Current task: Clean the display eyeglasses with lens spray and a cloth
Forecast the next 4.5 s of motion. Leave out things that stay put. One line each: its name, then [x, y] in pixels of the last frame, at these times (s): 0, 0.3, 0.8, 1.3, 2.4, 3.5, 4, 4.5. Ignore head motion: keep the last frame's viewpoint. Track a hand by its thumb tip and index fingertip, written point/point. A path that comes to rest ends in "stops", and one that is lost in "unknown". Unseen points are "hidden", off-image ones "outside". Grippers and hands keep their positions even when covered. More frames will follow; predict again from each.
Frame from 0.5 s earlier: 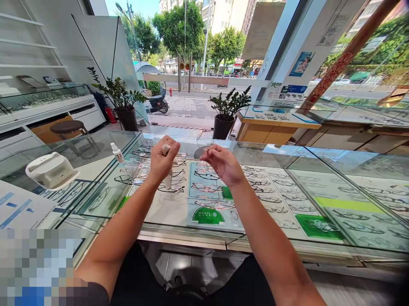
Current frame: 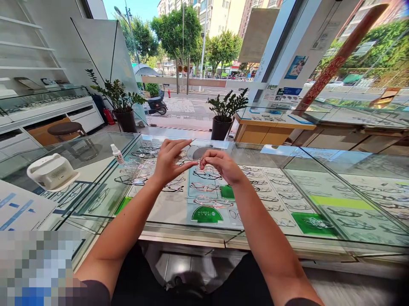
beige cleaning cloth: [171, 151] [173, 142] [166, 104] [174, 107] [174, 109] [178, 111] stops
thin rose-gold wire eyeglasses: [196, 155] [198, 133] [207, 86] [211, 92] [214, 93] [216, 95] stops
left hand: [198, 164]/[192, 142] [197, 144]/[185, 123] [200, 100]/[176, 77] [204, 106]/[184, 88] [201, 103]/[188, 87] [204, 105]/[192, 88] stops
right hand: [204, 158]/[205, 164] [218, 132]/[216, 133] [225, 112]/[241, 83] [229, 106]/[241, 90] [235, 105]/[239, 89] [236, 108]/[236, 93] [235, 105]/[234, 94] [234, 107]/[233, 97]

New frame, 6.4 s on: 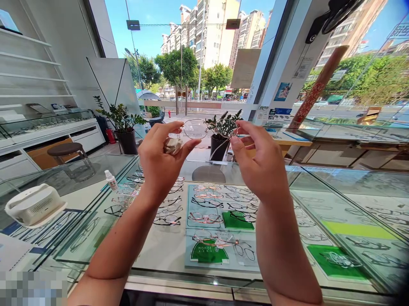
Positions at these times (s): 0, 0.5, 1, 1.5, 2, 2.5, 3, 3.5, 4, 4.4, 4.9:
left hand: [200, 140]/[186, 125] [200, 141]/[188, 125] [202, 142]/[189, 126] [202, 143]/[190, 126] [193, 136]/[183, 119] [191, 136]/[183, 120] [194, 137]/[184, 120] [196, 138]/[185, 122] [192, 135]/[183, 119] [196, 136]/[177, 115] [193, 138]/[171, 116]

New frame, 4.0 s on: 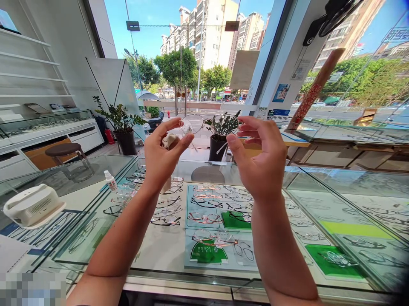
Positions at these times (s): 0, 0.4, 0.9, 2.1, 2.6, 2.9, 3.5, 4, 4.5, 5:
beige cleaning cloth: [170, 143] [172, 145] [169, 147] [171, 149] [172, 148] [174, 149] [180, 152] [173, 152] stops
thin rose-gold wire eyeglasses: [207, 124] [204, 124] [201, 126] [204, 129] [205, 131] [210, 134] [215, 139] [212, 134] stops
left hand: [192, 136]/[183, 120] [195, 137]/[177, 116] [193, 139]/[171, 117] [195, 142]/[174, 118] [197, 142]/[177, 118] [200, 144]/[182, 118] [207, 148]/[190, 122] [202, 146]/[181, 120] [202, 145]/[181, 122] [202, 143]/[184, 126]
right hand: [231, 135]/[234, 118] [228, 138]/[231, 116] [226, 138]/[229, 119] [244, 129]/[236, 128] [245, 128]/[237, 128] [253, 120]/[226, 120] [230, 128]/[214, 139] [253, 123]/[237, 131] [252, 122]/[240, 131] [252, 120]/[241, 132]

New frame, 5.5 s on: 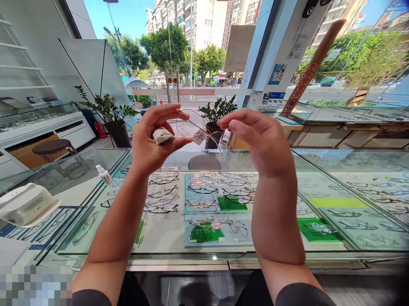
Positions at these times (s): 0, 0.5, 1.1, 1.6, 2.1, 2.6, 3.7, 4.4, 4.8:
beige cleaning cloth: [162, 136] [173, 174] [176, 229] [123, 234] [123, 232] [124, 230] [152, 193] [168, 186] [164, 189]
thin rose-gold wire eyeglasses: [199, 129] [213, 170] [234, 221] [238, 210] [233, 209] [232, 211] hidden hidden hidden
black-framed eyeglasses: hidden hidden hidden hidden hidden [233, 194] [212, 154] [189, 170] [189, 170]
left hand: [195, 143]/[180, 109] [209, 168]/[212, 144] [222, 218]/[219, 201] [140, 211]/[135, 211] [141, 213]/[135, 214] [140, 214]/[135, 213] [170, 171]/[162, 171] [180, 170]/[174, 172] [177, 172]/[168, 172]
right hand: [227, 121]/[222, 127] [232, 173]/[221, 175] [259, 237]/[250, 235] [253, 212]/[252, 215] [247, 211]/[246, 214] [247, 197]/[242, 198] [215, 157]/[213, 156] [193, 170]/[187, 168] [192, 170]/[187, 170]

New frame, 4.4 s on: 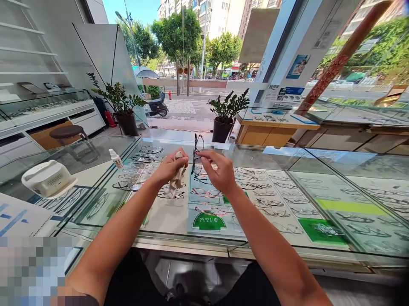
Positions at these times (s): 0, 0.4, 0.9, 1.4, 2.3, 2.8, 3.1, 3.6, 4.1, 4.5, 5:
beige cleaning cloth: [177, 173] [174, 174] [174, 176] [176, 178] [180, 177] [179, 178] [179, 176] [172, 158] [164, 155] [178, 162] [184, 168]
left hand: [190, 158]/[183, 160] [187, 159]/[178, 159] [183, 160]/[177, 162] [189, 162]/[184, 161] [195, 163]/[188, 161] [197, 164]/[190, 161] [197, 163]/[191, 160] [179, 154]/[181, 152] [173, 146]/[171, 142] [189, 157]/[189, 156] [199, 162]/[191, 166]
right hand: [203, 159]/[196, 156] [202, 158]/[196, 159] [200, 158]/[197, 160] [201, 157]/[198, 158] [195, 161]/[194, 163] [195, 161]/[199, 160] [196, 161]/[197, 162] [201, 160]/[203, 163] [207, 154]/[210, 156] [206, 153]/[207, 156] [201, 157]/[203, 159]

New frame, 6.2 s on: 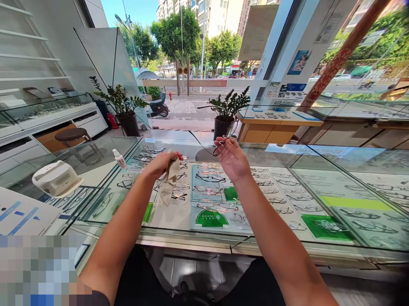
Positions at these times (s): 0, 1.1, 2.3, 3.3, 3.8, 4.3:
beige cleaning cloth: [169, 180] [160, 190] stops
black-framed eyeglasses: [219, 147] [211, 151] [206, 156] [190, 156] [198, 151] [201, 151]
small white spray bottle: [120, 159] [112, 156] [166, 158] [179, 156] [189, 163] [171, 149]
left hand: [182, 152]/[181, 157] [119, 150]/[106, 148] [153, 135]/[167, 161] [186, 151]/[183, 157] [197, 162]/[193, 166] [178, 151]/[174, 150]
right hand: [226, 140]/[225, 140] [219, 145]/[219, 143] [210, 150]/[211, 153] [191, 161]/[192, 164] [199, 155]/[200, 156] [202, 153]/[202, 154]

